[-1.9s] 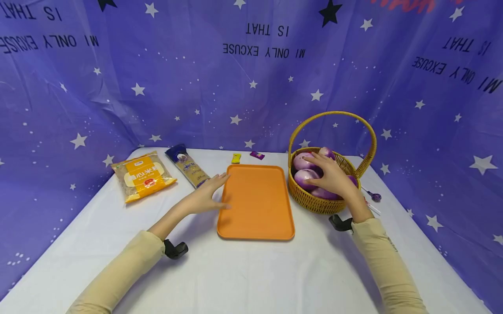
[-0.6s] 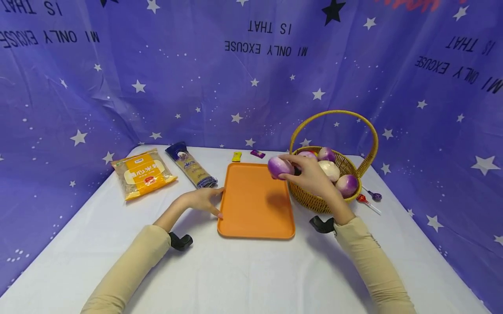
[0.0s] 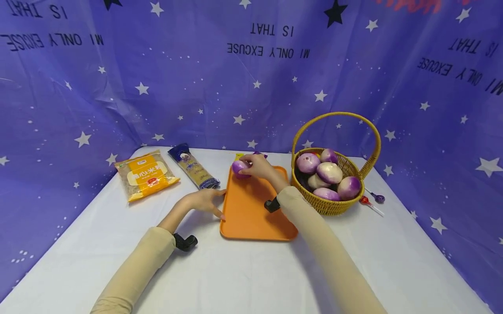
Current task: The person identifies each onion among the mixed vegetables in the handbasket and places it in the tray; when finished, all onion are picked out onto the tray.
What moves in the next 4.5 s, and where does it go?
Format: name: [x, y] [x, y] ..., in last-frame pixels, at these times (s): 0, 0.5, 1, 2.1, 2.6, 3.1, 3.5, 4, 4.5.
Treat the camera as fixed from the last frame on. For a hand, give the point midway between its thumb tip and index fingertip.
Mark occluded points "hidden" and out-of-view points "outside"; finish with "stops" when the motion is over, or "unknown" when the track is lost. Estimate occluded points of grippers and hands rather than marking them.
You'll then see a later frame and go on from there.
white and purple onion: [329, 172] [329, 172] [329, 172] [327, 171] [327, 169] [303, 169] [267, 168] [259, 165] [258, 166]
right hand: [238, 166] [235, 164] [243, 161] [324, 171] [326, 169] [301, 171] [264, 169] [256, 165] [254, 166]

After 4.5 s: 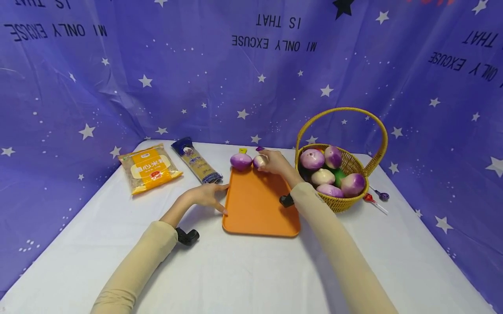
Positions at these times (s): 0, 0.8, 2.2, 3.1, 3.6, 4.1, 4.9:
white and purple onion: [353, 185] [353, 185] [355, 180] [309, 182] [263, 185] [245, 176] [248, 176]
right hand: [257, 161] [286, 173] [350, 180] [308, 184] [260, 185] [241, 176] [245, 176]

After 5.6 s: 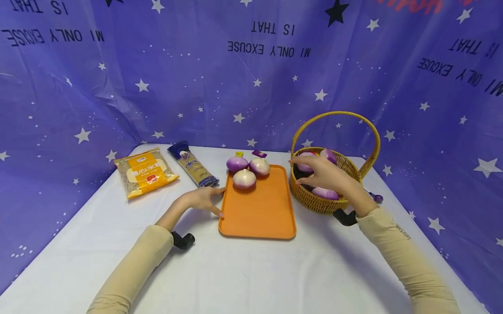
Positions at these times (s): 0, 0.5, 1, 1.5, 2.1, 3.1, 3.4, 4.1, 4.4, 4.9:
dark purple and white onion: [328, 156] [328, 158] [327, 159] [330, 156] [317, 163] [266, 177] stops
right hand: [292, 173] [325, 156] [323, 156] [329, 153] [317, 162] [264, 175] [263, 173] [291, 174] [304, 164] [306, 160]

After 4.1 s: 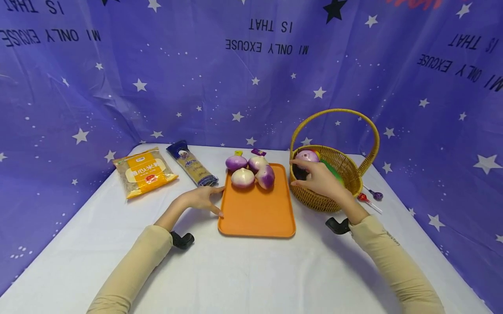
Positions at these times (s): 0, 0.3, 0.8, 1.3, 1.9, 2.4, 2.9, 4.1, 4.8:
large light purple onion: [307, 158] [307, 160] [306, 160] [307, 158] [306, 167] [267, 195] [249, 193] [244, 194] [244, 194]
right hand: [290, 173] [303, 163] [305, 158] [306, 157] [307, 168] [268, 195] [247, 193] [273, 185] [313, 174]

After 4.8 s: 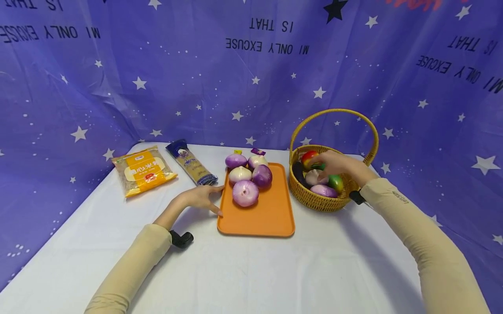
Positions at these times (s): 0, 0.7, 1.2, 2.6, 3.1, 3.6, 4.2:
mostly white onion: [316, 177] [316, 175] [314, 161] [267, 195] stops
right hand: [312, 174] [314, 175] [316, 162] [265, 195] [284, 190] [312, 183] [315, 192]

